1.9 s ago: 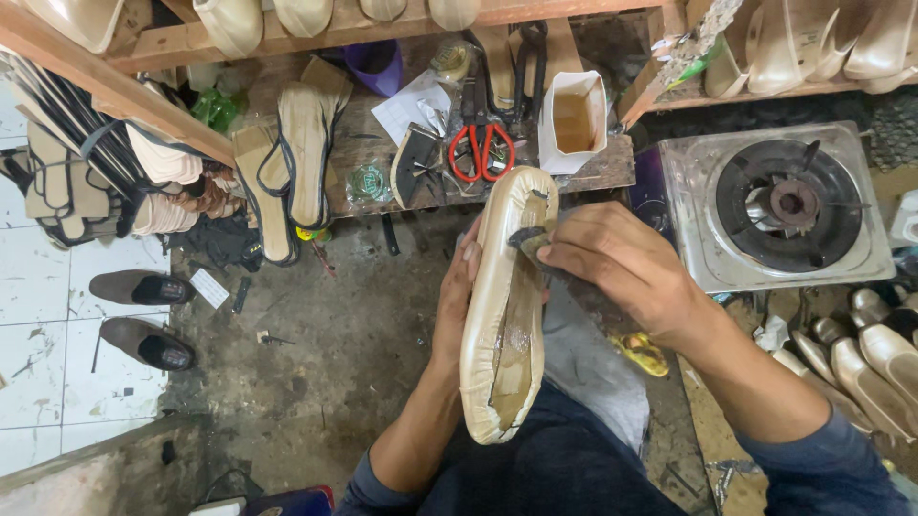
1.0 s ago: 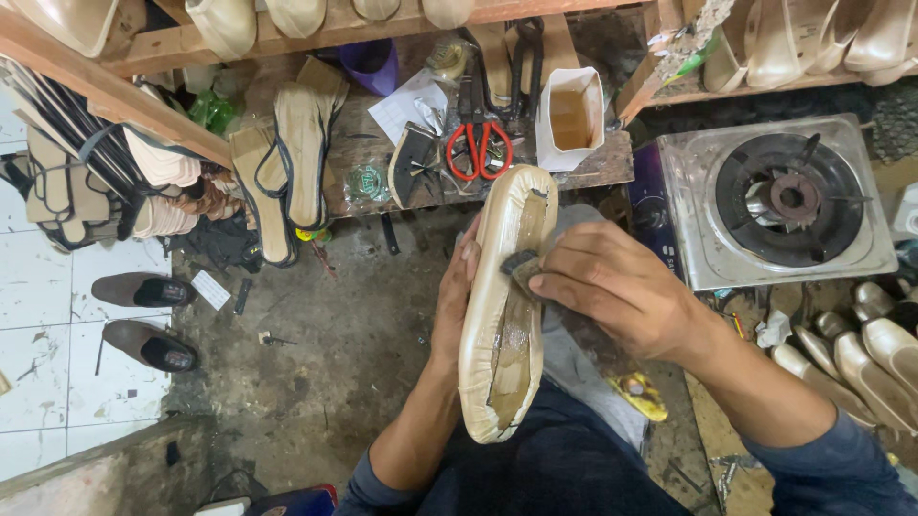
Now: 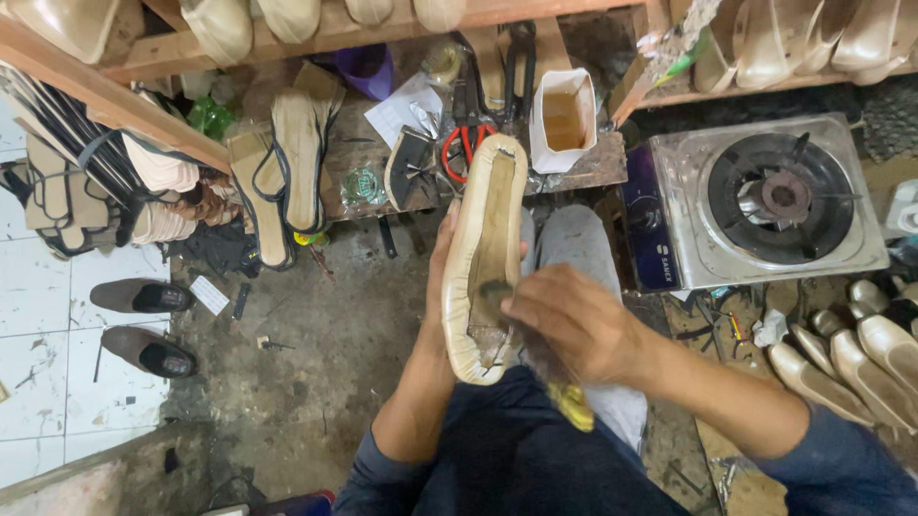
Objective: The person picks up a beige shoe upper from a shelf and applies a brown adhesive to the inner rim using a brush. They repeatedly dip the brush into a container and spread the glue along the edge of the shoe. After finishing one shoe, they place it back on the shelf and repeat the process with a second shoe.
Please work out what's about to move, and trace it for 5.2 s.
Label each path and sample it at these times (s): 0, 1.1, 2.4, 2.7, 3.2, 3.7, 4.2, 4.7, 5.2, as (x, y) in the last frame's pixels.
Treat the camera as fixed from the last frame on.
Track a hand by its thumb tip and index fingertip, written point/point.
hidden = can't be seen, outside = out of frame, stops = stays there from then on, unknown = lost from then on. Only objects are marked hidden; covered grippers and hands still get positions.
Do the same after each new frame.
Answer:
beige shoe upper: (485, 261) (564, 225) outside outside outside outside outside outside outside
glue brush with yellow-tipped handle: (538, 358) (624, 88) (653, 187) (644, 190) (638, 194) (626, 160) outside outside (621, 154)
beige shoe upper: (218, 29) (218, 29) (218, 29) (218, 29) (218, 29) outside outside outside outside
beige shoe upper: (291, 19) (291, 19) (291, 19) (291, 19) (291, 19) (291, 19) outside outside outside
beige shoe upper: (369, 10) (369, 10) (369, 10) (369, 10) (369, 10) (369, 10) outside outside outside
beige shoe upper: (439, 14) (439, 14) (439, 14) (439, 14) (439, 14) (439, 14) outside outside outside
left hand: (447, 209)/(493, 207) (481, 320)/(459, 253) (220, 7)/outside (219, 3)/outside (261, 30)/(211, 9) (276, 6)/outside (326, 3)/outside outside (199, 5)/outside
right hand: (523, 323)/(508, 298) (590, 115)/(601, 63) (613, 207)/(658, 156) (606, 208)/(651, 157) (601, 212)/(643, 161) (585, 173)/(633, 115) outside outside (580, 178)/(645, 110)

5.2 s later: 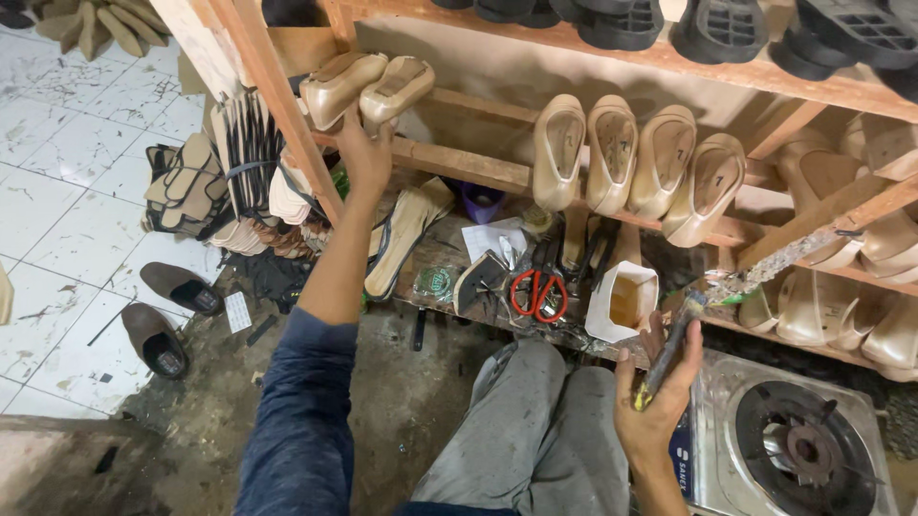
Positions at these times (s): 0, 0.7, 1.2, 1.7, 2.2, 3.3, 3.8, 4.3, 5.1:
beige shoe upper: (396, 92) (385, 92) (372, 132) stops
glue brush with yellow-tipped handle: (670, 348) (658, 385) (626, 399) (626, 428) (637, 427) (712, 364) (664, 296) (643, 294) (689, 396)
beige shoe upper: (558, 151) (558, 151) (558, 151) (558, 142) (520, 160) (579, 447) (545, 408) (537, 406) (560, 397)
left hand: (390, 116)/(358, 84) (371, 114)/(350, 104) (412, 186)/(368, 147) (563, 176)/(536, 122) (487, 170)/(487, 154) (543, 403)/(579, 393) (507, 386)/(542, 363) (504, 383)/(534, 362) (522, 378)/(548, 349)
right hand: (627, 354)/(700, 321) (621, 387)/(684, 357) (596, 399)/(653, 367) (611, 413)/(636, 384) (622, 408)/(647, 377) (684, 350)/(699, 328) (639, 302)/(649, 302) (619, 316)/(634, 310) (628, 381)/(642, 365)

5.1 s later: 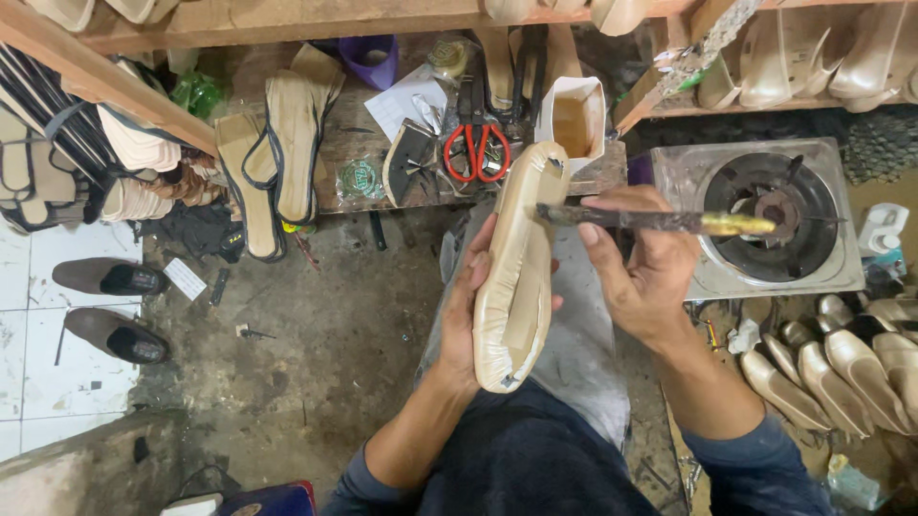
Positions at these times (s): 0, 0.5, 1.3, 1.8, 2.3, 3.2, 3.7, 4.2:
glue brush with yellow-tipped handle: (653, 219) (654, 231) (629, 257) (606, 312) (608, 305) (586, 111) (613, 110) (621, 252)
beige shoe upper: (519, 268) (532, 280) (527, 278) (523, 272) (523, 271) (504, 267) (512, 259) (524, 249)
left hand: (476, 261)/(499, 214) (492, 275)/(511, 223) (490, 276)/(501, 222) (484, 273)/(495, 221) (487, 270)/(497, 221) (465, 264)/(486, 220) (473, 253)/(491, 212) (492, 249)/(498, 200)
right hand: (587, 224)/(598, 203) (587, 232)/(591, 213) (570, 258)/(576, 236) (568, 297)/(560, 270) (567, 302)/(555, 268) (578, 130)/(590, 121) (599, 141)/(619, 134) (563, 263)/(563, 240)

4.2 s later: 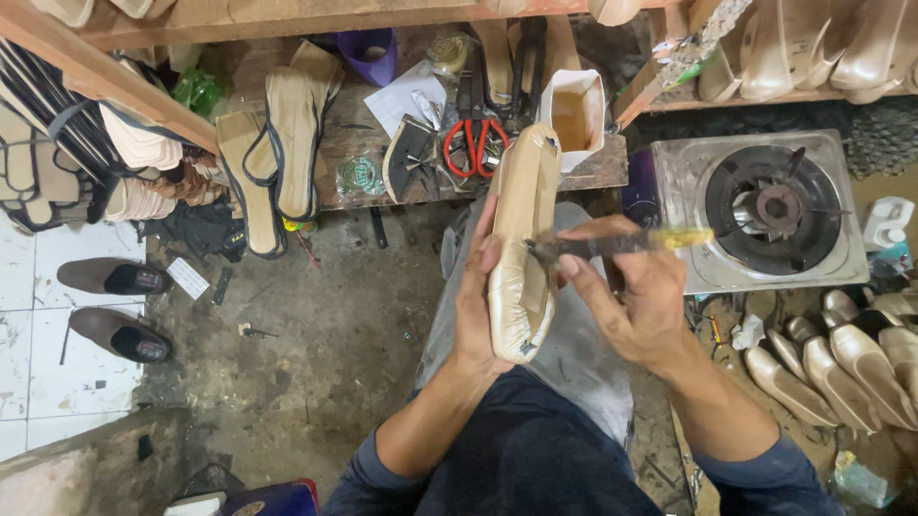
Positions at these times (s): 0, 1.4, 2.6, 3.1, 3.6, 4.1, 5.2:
glue brush with yellow-tipped handle: (620, 244) (607, 273) (591, 332) (585, 338) (583, 323) (668, 154) (646, 101)
beige shoe upper: (524, 244) (525, 249) (527, 250) (526, 251) (526, 250) (516, 268) (500, 263)
left hand: (491, 242)/(497, 194) (493, 231)/(513, 188) (496, 222)/(525, 208) (499, 218)/(531, 202) (493, 228)/(517, 203) (478, 246)/(501, 222) (524, 306)/(475, 227)
right hand: (562, 255)/(561, 232) (579, 270)/(557, 245) (563, 321)/(536, 291) (565, 325)/(537, 292) (573, 339)/(539, 305) (609, 196)/(604, 187) (613, 137)/(614, 132)

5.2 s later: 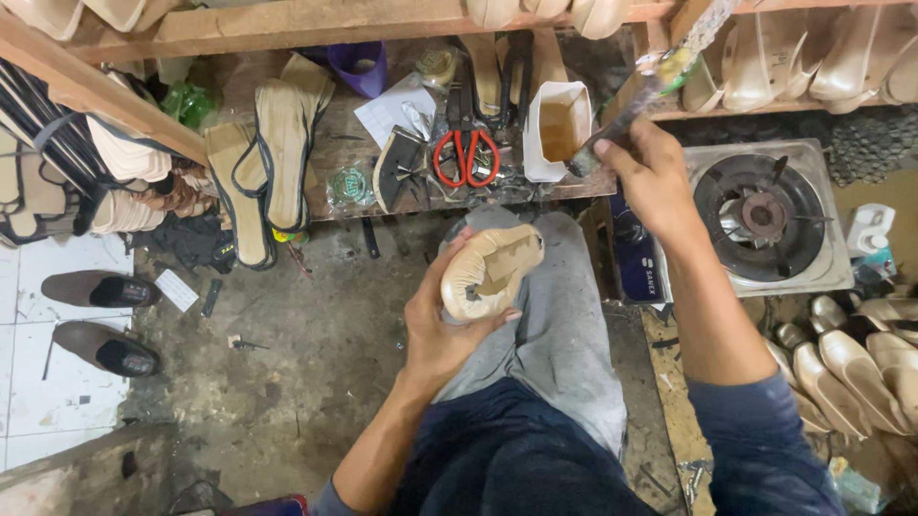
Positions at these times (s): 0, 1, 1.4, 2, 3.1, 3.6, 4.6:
glue brush with yellow-tipped handle: (631, 112) (669, 239) (650, 278) (640, 342) (605, 105) (593, 107) (681, 245)
beige shoe upper: (491, 272) (533, 254) (531, 252) (529, 253) (491, 258) (481, 256) (533, 250)
left hand: (515, 315)/(465, 236) (562, 299)/(503, 259) (560, 300)/(500, 258) (548, 296)/(500, 255) (522, 290)/(465, 235) (512, 296)/(455, 235) (566, 307)/(512, 240)
right hand: (600, 147)/(601, 142) (591, 263)/(590, 243) (579, 272)/(584, 251) (582, 304)/(569, 281) (586, 128)/(595, 118) (584, 144)/(602, 137) (596, 272)/(598, 246)

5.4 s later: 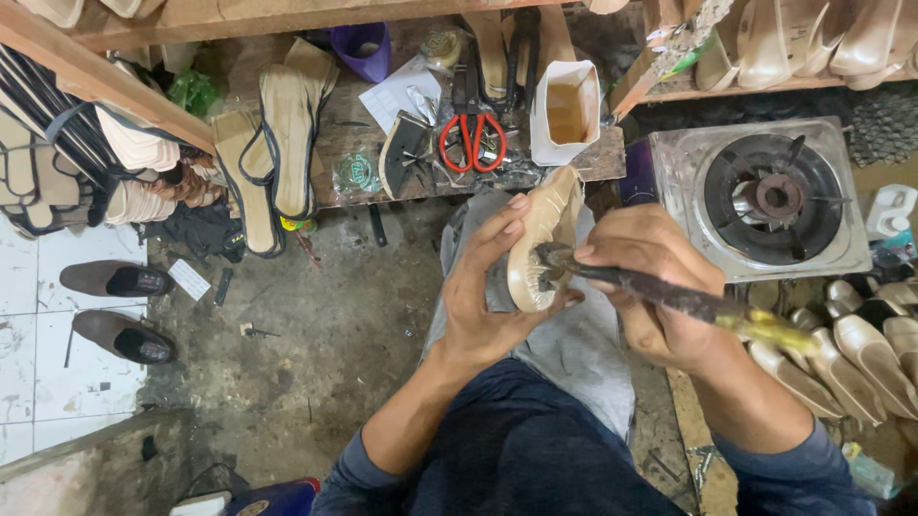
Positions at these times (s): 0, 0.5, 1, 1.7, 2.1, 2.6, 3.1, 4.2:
glue brush with yellow-tipped handle: (674, 298) (676, 321) (679, 329) (678, 327) (679, 320) stops
beige shoe upper: (544, 239) (547, 243) (549, 247) (550, 253) (549, 258) (550, 262) (551, 267) (556, 298)
left hand: (574, 298)/(519, 225) (578, 303)/(519, 224) (580, 304)/(521, 225) (578, 310)/(523, 224) (581, 315)/(528, 223) (577, 318)/(531, 218) (581, 322)/(537, 216) (557, 313)/(525, 210)

